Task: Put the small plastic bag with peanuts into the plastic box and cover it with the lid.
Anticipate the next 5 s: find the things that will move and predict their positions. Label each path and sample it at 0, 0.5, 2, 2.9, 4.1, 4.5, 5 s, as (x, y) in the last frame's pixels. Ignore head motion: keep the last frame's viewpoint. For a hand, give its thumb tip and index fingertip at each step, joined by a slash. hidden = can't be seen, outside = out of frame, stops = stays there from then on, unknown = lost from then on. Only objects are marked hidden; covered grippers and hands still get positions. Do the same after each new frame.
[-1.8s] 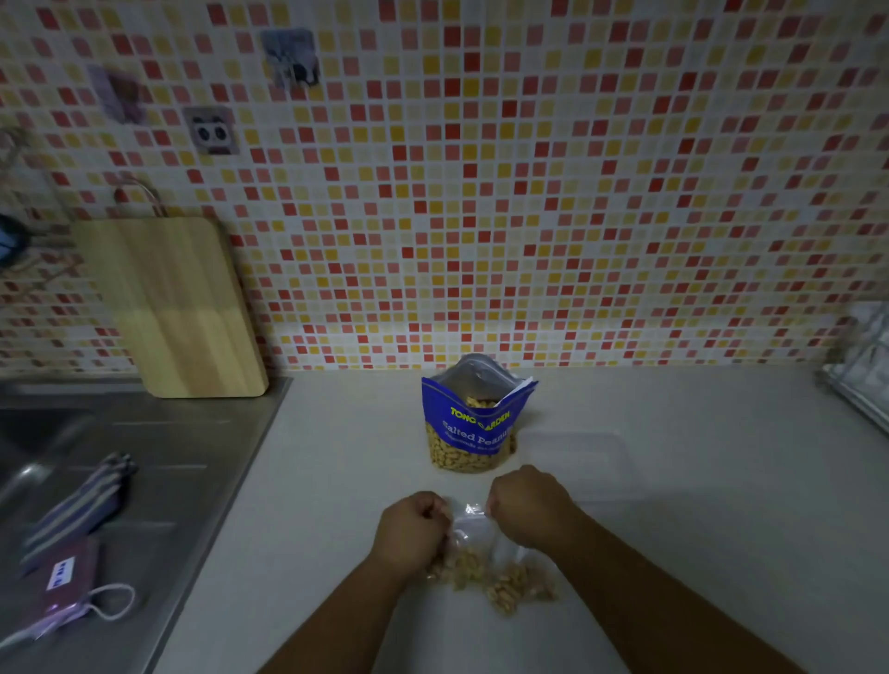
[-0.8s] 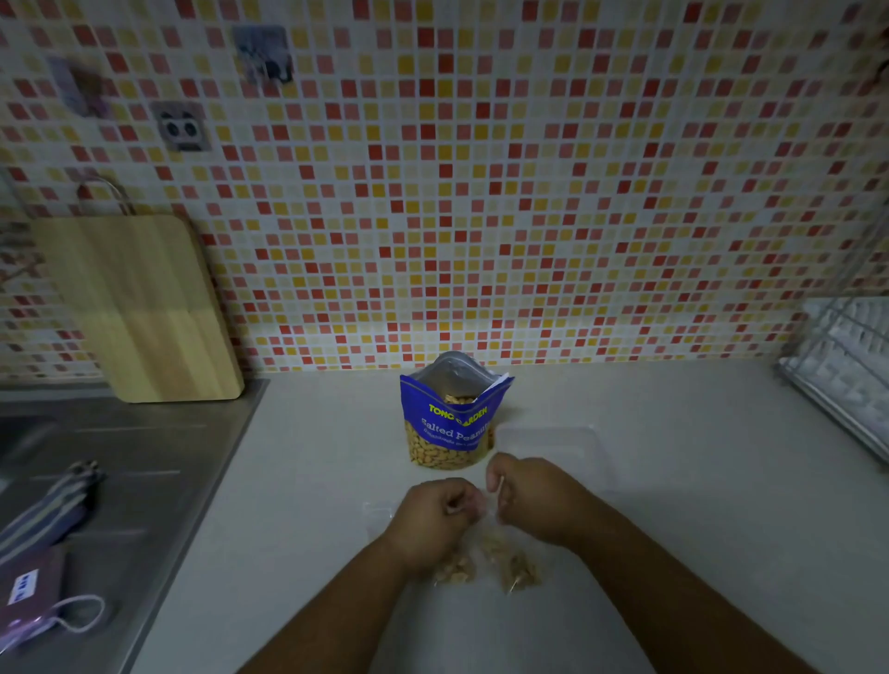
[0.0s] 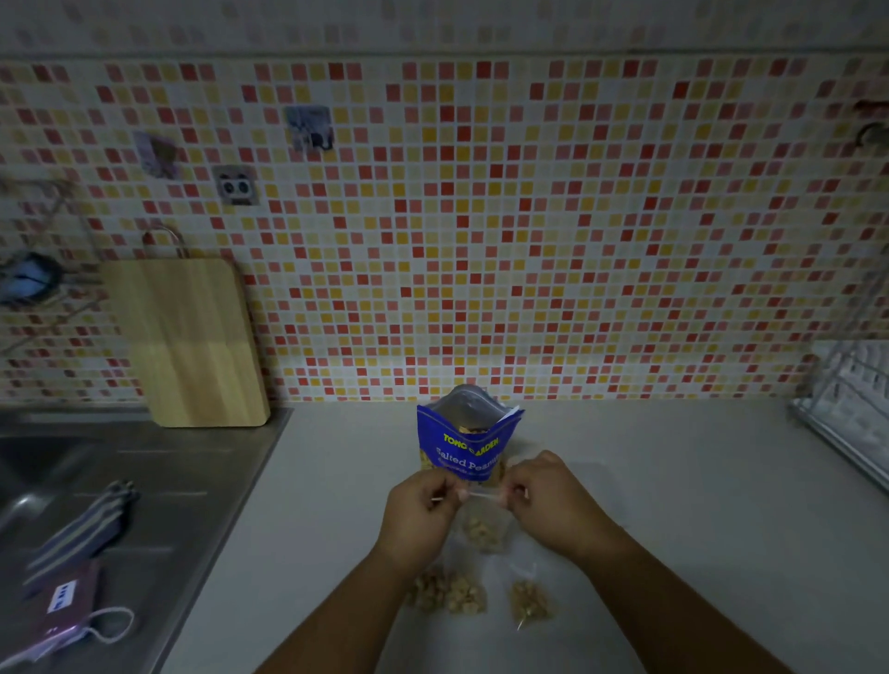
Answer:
small clear bag of peanuts: (465, 586) (465, 586) (465, 586) (465, 586) (435, 563) (418, 556) (418, 556)
small clear bag of peanuts: (482, 523) (484, 573) (486, 586) (486, 586) (441, 569) hidden hidden
small clear bag of peanuts: (526, 593) (526, 593) (516, 523) (447, 526) (439, 531) hidden hidden
clear plastic box: (586, 491) (586, 491) (586, 491) (586, 491) (586, 491) (563, 490) (560, 534)
clear plastic lid: (586, 485) (586, 485) (586, 485) (586, 485) (586, 485) (563, 484) (563, 523)
left hand: (465, 491)/(466, 500) (454, 538)/(464, 543) (495, 512)/(500, 515) (430, 515)/(435, 521) (408, 520)/(402, 498) (566, 541)/(549, 440) (551, 582)/(542, 485)
right hand: (509, 487)/(497, 499) (518, 537)/(513, 539) (513, 493)/(497, 490) (486, 513)/(476, 526) (453, 548)/(463, 533) (561, 520)/(555, 435) (575, 579)/(554, 483)

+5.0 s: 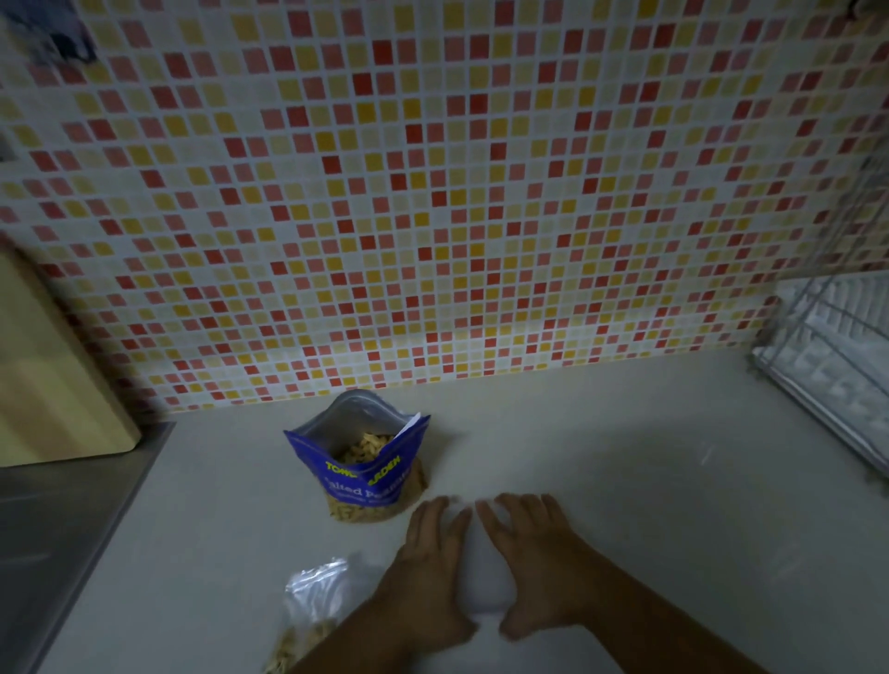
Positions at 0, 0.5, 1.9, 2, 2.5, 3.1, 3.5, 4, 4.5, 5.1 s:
small clear bag of peanuts: (311, 618) (311, 618) (311, 618) (312, 622) (319, 639) (312, 644) (307, 653) stops
small clear bag of peanuts: hidden hidden hidden hidden (361, 646) (347, 653) (332, 645) (412, 613) (515, 655) (507, 639)
clear plastic box: (485, 563) (467, 622) (498, 619) (494, 625) stops
clear plastic lid: (485, 556) (467, 614) (489, 510) (482, 519) hidden hidden hidden hidden (494, 508) (494, 508)
left hand: (475, 624)/(465, 499) outside/(436, 535) outside/(438, 549) (418, 650)/(412, 533) (314, 611)/(298, 579) (299, 608)/(306, 591) (305, 606)/(307, 601) (399, 562)/(385, 566) (472, 606)/(469, 594) (467, 618)/(473, 597)
right hand: (502, 623)/(480, 494) outside/(478, 538) (474, 496)/(475, 494) (443, 523)/(442, 525) (333, 612)/(359, 556) (352, 603)/(346, 569) (345, 579)/(342, 575) (436, 532)/(431, 525) (524, 624)/(516, 603) (525, 609)/(503, 582)

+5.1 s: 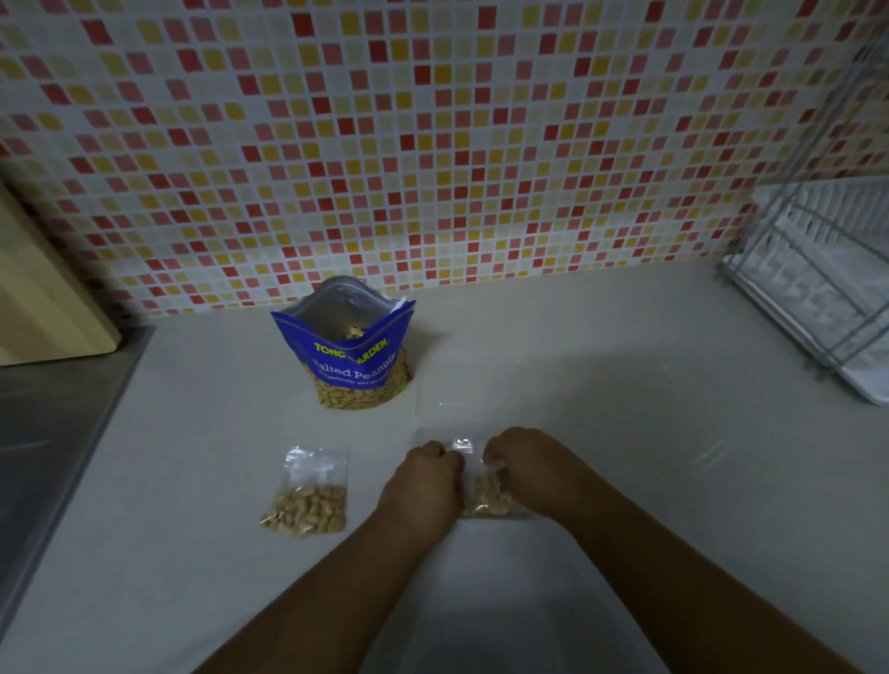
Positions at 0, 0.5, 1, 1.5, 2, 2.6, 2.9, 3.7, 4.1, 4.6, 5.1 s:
small clear bag of peanuts: (308, 496) (308, 496) (300, 498) (426, 467) (466, 478) (465, 488) (456, 489) (436, 488) stops
small clear bag of peanuts: (485, 486) (463, 495) stops
clear plastic box: (479, 484) (479, 484) (479, 484) (479, 484) (479, 484) (479, 484) (479, 484) (462, 471) (463, 470) (463, 479) (458, 484)
clear plastic lid: (475, 393) (475, 393) (475, 393) (475, 393) (475, 393) (475, 393) (475, 393) (467, 389) (465, 385) (466, 429) (461, 469)
left hand: (450, 478)/(455, 464) (319, 412)/(318, 406) (286, 465)/(289, 460) (428, 420)/(406, 417) (436, 467)/(447, 419) (443, 479)/(438, 459) (443, 467)/(442, 426) (425, 533)/(403, 406) (428, 526)/(404, 408) (428, 525)/(406, 423) (427, 528)/(405, 425)
right hand: (501, 471)/(482, 452) (351, 437)/(346, 432) (317, 463)/(322, 451) (454, 422)/(443, 410) (484, 443)/(484, 415) (483, 475)/(472, 479) (473, 466)/(466, 451) (468, 430)/(457, 348) (465, 386)/(458, 339) (466, 380)/(448, 380) (460, 426)/(442, 425)

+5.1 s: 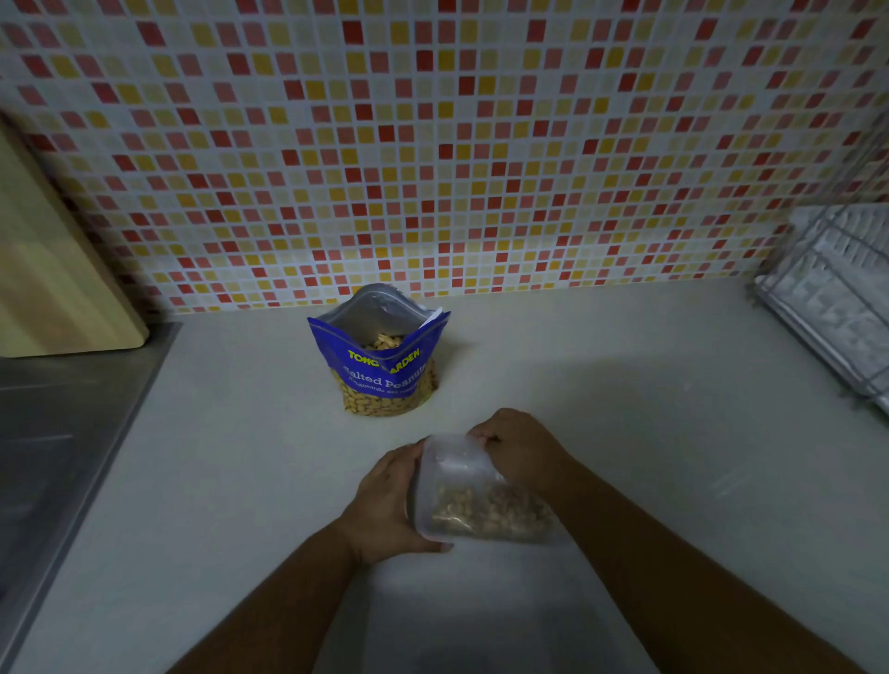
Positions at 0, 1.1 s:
left hand: (456, 545)/(432, 437) (462, 479)/(456, 440)
right hand: (487, 440)/(468, 437) (495, 448)/(498, 454)

